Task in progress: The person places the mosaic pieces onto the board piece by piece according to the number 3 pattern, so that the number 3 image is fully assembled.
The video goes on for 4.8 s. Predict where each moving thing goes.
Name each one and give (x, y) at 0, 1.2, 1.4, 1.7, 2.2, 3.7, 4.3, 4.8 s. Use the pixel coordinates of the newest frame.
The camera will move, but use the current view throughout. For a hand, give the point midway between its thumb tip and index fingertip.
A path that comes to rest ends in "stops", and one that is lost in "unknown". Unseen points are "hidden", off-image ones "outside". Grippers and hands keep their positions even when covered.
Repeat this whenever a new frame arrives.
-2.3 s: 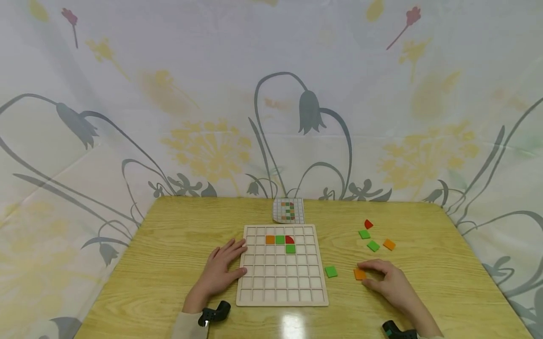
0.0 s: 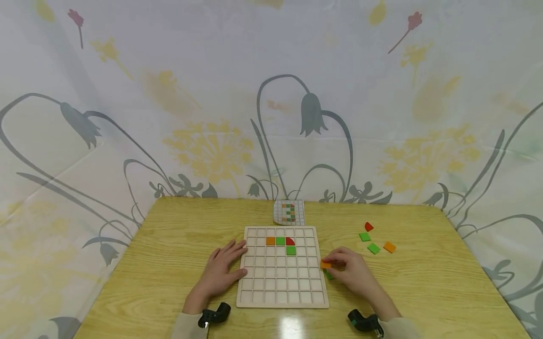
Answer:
orange square tile: (326, 265) (296, 263) (293, 262) stops
right hand: (325, 265) (296, 261) (294, 261) (293, 262) (293, 262) (314, 255) (329, 262) (328, 267)

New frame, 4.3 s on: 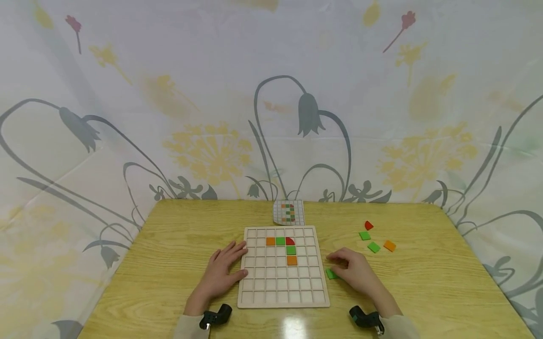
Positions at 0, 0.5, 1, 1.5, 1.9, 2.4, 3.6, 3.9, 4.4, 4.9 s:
green square tile: (331, 274) (331, 274) (331, 274) (330, 270) (331, 269) (330, 266) (305, 253) (296, 251) (284, 256) (282, 260)
right hand: (330, 262) (329, 266) (330, 268) (328, 268) (328, 268) (328, 266) (305, 254) (296, 252) (285, 256) (285, 260)

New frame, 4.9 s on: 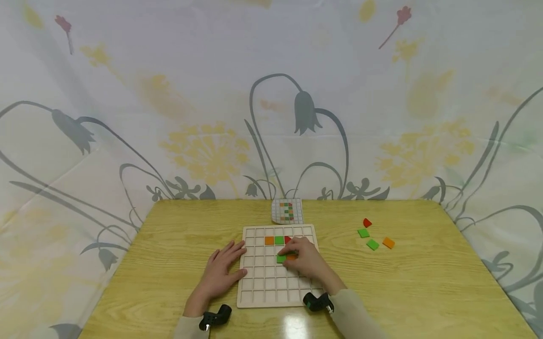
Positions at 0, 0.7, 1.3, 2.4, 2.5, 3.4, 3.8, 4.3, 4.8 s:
right hand: (283, 259) (282, 260) (282, 258) (306, 240) (313, 239) (372, 240) (374, 243) (367, 247) (367, 249)

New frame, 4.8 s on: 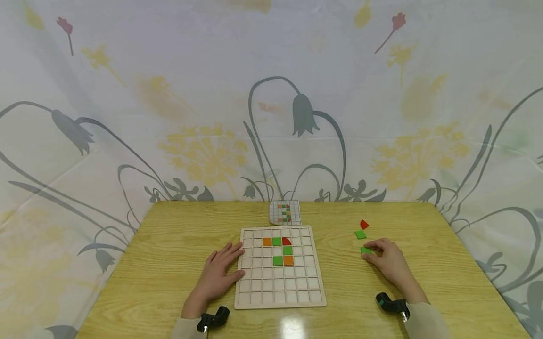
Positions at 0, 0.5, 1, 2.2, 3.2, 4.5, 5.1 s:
green square tile: (366, 250) (367, 251) (367, 248) (296, 263) (288, 271) stops
right hand: (364, 250) (365, 251) (364, 246) (298, 261) (290, 268) stops

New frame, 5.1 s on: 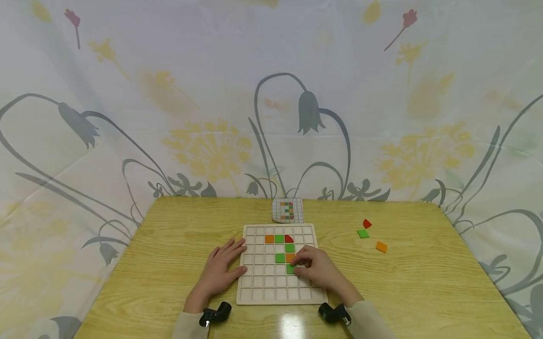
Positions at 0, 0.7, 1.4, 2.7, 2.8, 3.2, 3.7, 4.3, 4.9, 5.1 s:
right hand: (294, 266) (311, 254) (350, 241) (368, 223) stops

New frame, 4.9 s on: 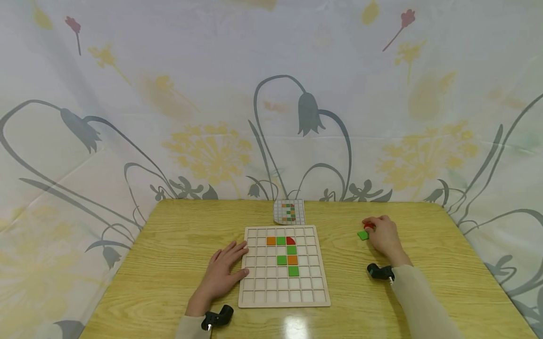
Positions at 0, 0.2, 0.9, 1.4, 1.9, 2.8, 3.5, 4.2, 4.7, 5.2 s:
red quarter-circle tile: (370, 226) (370, 225) (375, 222) (354, 231) (320, 256) (296, 282) (297, 284) (294, 284) stops
right hand: (366, 225) (367, 224) (369, 221) (350, 233) (318, 259) (297, 285) (296, 285) stops

